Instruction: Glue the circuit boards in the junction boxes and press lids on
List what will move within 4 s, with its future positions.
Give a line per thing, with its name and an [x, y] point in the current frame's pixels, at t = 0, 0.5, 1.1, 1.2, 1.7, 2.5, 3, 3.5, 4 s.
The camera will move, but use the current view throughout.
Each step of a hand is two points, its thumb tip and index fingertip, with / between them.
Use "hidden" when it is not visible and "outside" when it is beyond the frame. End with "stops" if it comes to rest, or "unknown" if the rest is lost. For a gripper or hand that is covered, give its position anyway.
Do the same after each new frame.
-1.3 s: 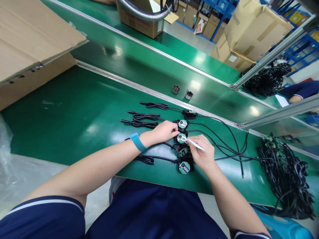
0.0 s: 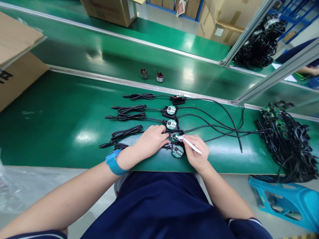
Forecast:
white glue tube: [191, 145] [194, 145] [186, 142] [188, 143] [189, 144] [201, 151] [189, 157] [191, 161] [186, 164]
left hand: [170, 141]/[168, 138] [171, 138]/[167, 140] [171, 137]/[166, 139] [171, 137]/[166, 139] [171, 137]/[167, 139] [170, 139]/[168, 137] [169, 151]/[170, 148] [166, 148]/[169, 149] [167, 148]/[169, 149]
right hand: [185, 143]/[183, 140] [187, 142]/[185, 140] [179, 140]/[176, 137] [180, 141]/[177, 137] [182, 142]/[180, 138] [195, 151]/[192, 148] [183, 155]/[175, 153] [187, 158]/[178, 157] [182, 160]/[172, 158]

